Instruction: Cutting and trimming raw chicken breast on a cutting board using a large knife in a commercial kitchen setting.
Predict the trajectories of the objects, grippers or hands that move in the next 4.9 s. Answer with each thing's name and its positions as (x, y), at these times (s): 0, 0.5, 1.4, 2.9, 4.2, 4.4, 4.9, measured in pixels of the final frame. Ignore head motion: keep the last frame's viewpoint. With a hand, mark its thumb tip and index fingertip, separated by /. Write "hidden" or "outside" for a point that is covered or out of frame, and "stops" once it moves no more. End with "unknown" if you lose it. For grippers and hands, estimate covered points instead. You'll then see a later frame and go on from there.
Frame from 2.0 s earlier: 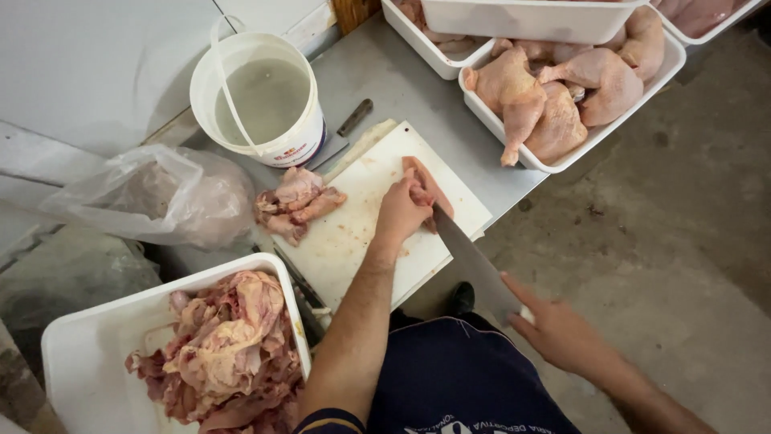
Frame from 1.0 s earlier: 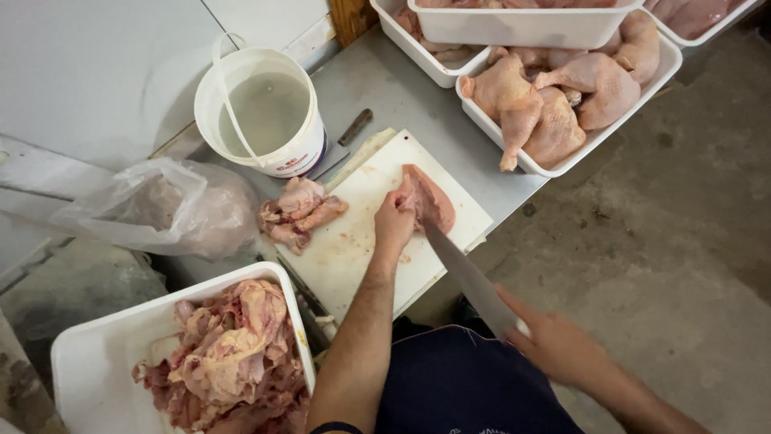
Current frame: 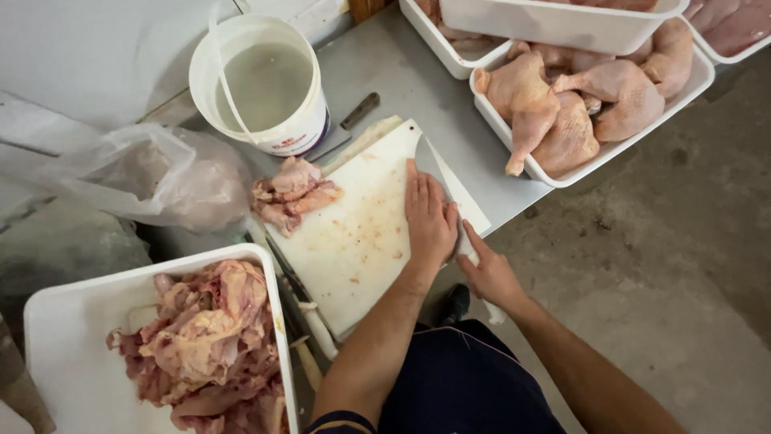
large white-handled knife: (458, 229) (468, 287) (421, 212) (493, 219) (448, 222) (446, 243) (446, 291)
main chicken breast piece: (431, 199) (441, 208) (432, 203) (436, 226) (424, 219) (426, 219) (430, 220)
dark pink chicken piece: hidden hidden (392, 205) (328, 229) stops
left hand: (455, 202)/(434, 178) (436, 206)/(414, 183) (395, 209)/(394, 202) (452, 224)/(440, 203) (458, 242)/(435, 199) stops
right hand: (455, 259)/(460, 218) (487, 324)/(484, 281) (428, 244)/(435, 208) (509, 261)/(512, 225) (460, 257)/(462, 222) (458, 273)/(457, 237) (462, 316)/(458, 277)

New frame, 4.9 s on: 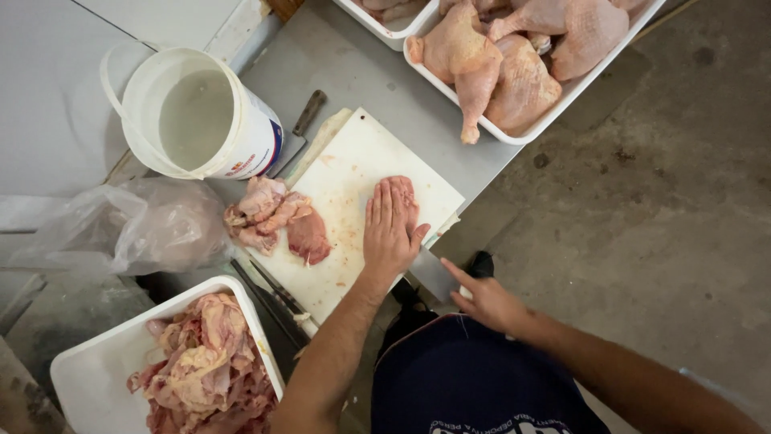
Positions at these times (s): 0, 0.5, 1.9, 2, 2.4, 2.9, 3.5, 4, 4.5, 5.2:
large white-handled knife: (434, 275) (486, 311) (432, 192) (428, 183) (428, 190) (445, 235) (505, 292) (408, 233) (466, 305) (446, 308)
main chicken breast piece: (399, 209) (396, 219) (394, 229) (398, 218) (404, 213) (406, 207) (407, 214) (374, 221) stops
thin chicken breast slice: hidden hidden hidden hidden hidden hidden hidden (362, 223) (353, 220) (315, 181)
left hand: (432, 227)/(397, 189) (371, 212)/(371, 209) (376, 200)/(357, 186) (419, 216)/(394, 195) (441, 217)/(402, 190) (446, 219)/(401, 185) (407, 203)/(393, 186) (345, 220)/(342, 210) (334, 220)/(335, 216) (300, 186)/(297, 171)
right hand: (455, 297)/(443, 259) (528, 347)/(508, 302) (443, 220)/(439, 180) (438, 211)/(435, 171) (448, 219)/(440, 181) (468, 259)/(454, 221) (548, 313)/(520, 276) (428, 257)/(421, 220) (497, 337)/(482, 292) (484, 335)/(461, 294)

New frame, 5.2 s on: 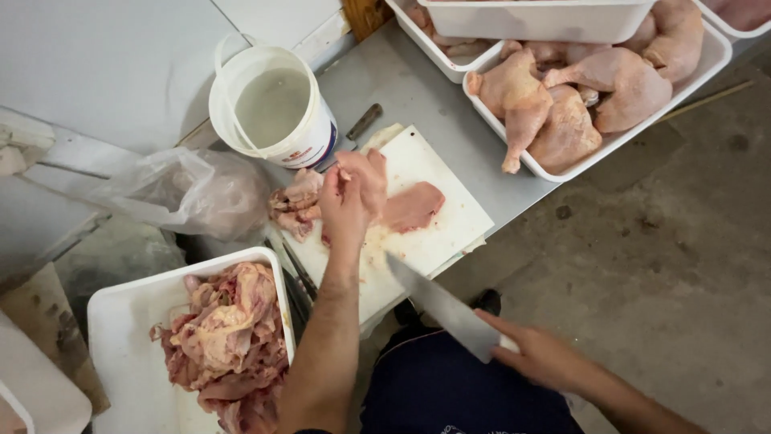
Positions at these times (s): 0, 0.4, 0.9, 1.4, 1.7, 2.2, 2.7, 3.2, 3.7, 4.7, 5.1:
large white-handled knife: (460, 319) (516, 282) (528, 272) (483, 215) (516, 248) (480, 220) (473, 218) (465, 240) (454, 264) (489, 308) (467, 280)
main chicken breast piece: (411, 207) (411, 207) (446, 205) (440, 214) (440, 216) (444, 207) (439, 207) (434, 208) (439, 202) (440, 207) (437, 209)
left hand: (351, 178)/(351, 166) (373, 172)/(379, 174) (434, 207)/(434, 208) (420, 226)/(411, 205) (432, 215)/(438, 208) (435, 214)/(426, 206) (455, 226)/(428, 195) (457, 228)/(430, 195) (458, 232)/(428, 195) (410, 213)/(413, 215) (406, 213)/(400, 210)
right hand: (494, 352)/(477, 309) (543, 324)/(539, 281) (549, 313)/(554, 267) (498, 249)/(500, 213) (538, 294)/(541, 256) (498, 253)/(499, 219) (483, 246)/(488, 215) (466, 269)/(477, 236) (458, 295)/(471, 263) (508, 343)/(510, 301) (481, 309)/(483, 271)

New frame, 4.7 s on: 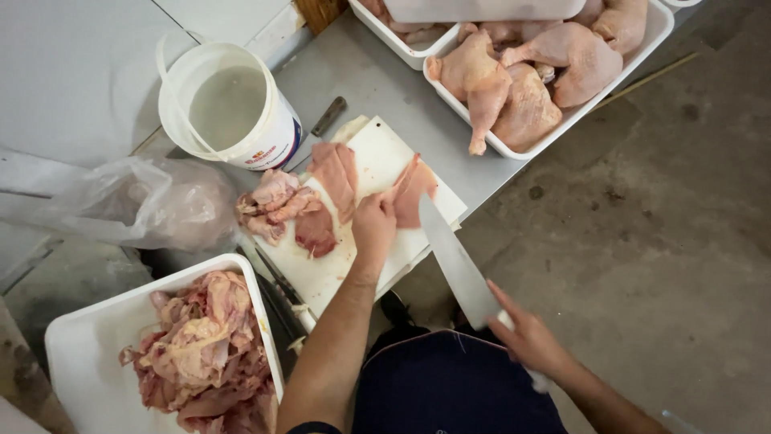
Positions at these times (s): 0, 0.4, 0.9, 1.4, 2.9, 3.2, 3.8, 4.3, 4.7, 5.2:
large white-handled knife: (470, 289) (445, 265) (507, 293) (531, 277) (580, 208) (553, 236) (561, 246) (516, 261) (432, 211) (440, 221)
main chicken breast piece: (410, 193) (406, 193) (407, 190) (351, 171) hidden hidden hidden hidden hidden hidden
dark pink chicken piece: (314, 230) (314, 230) (314, 230) (314, 230) (314, 230) (319, 231) (353, 219) (406, 201) stops
left hand: (384, 203)/(387, 206) (379, 204)/(373, 202) (407, 206)/(417, 197) (342, 180)/(329, 188) (338, 160)/(335, 156) (308, 221)/(305, 232) (338, 220)/(331, 219) (385, 182)/(384, 171) (402, 207)/(397, 198) (401, 209)/(395, 199)
right hand: (491, 322)/(489, 280) (461, 291)/(461, 254) (528, 327)/(526, 284) (555, 315)/(555, 274) (610, 252)/(610, 212) (592, 276)/(581, 232) (592, 288)/(592, 246) (547, 304)/(541, 257) (460, 240)/(443, 203) (485, 253)/(458, 221)

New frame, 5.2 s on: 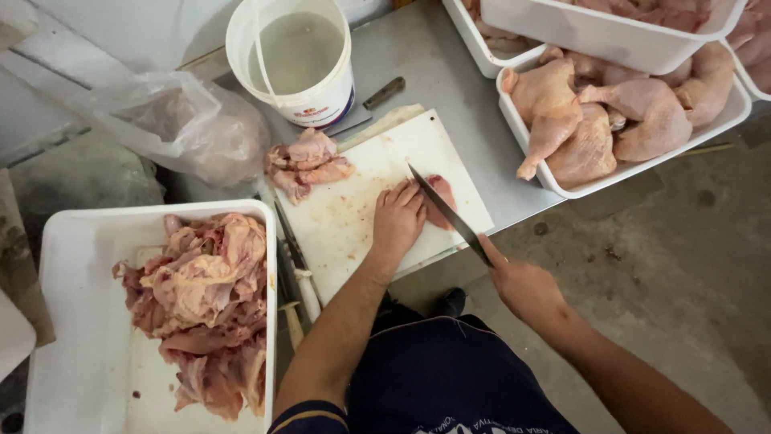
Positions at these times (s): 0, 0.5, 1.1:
large white-handled knife: (465, 231) (535, 307) (563, 335)
left hand: (426, 207)/(424, 196) (441, 198)/(437, 198) (661, 12)/outside
right hand: (499, 275)/(484, 237) (557, 359)/(559, 308) (570, 383)/(591, 341)

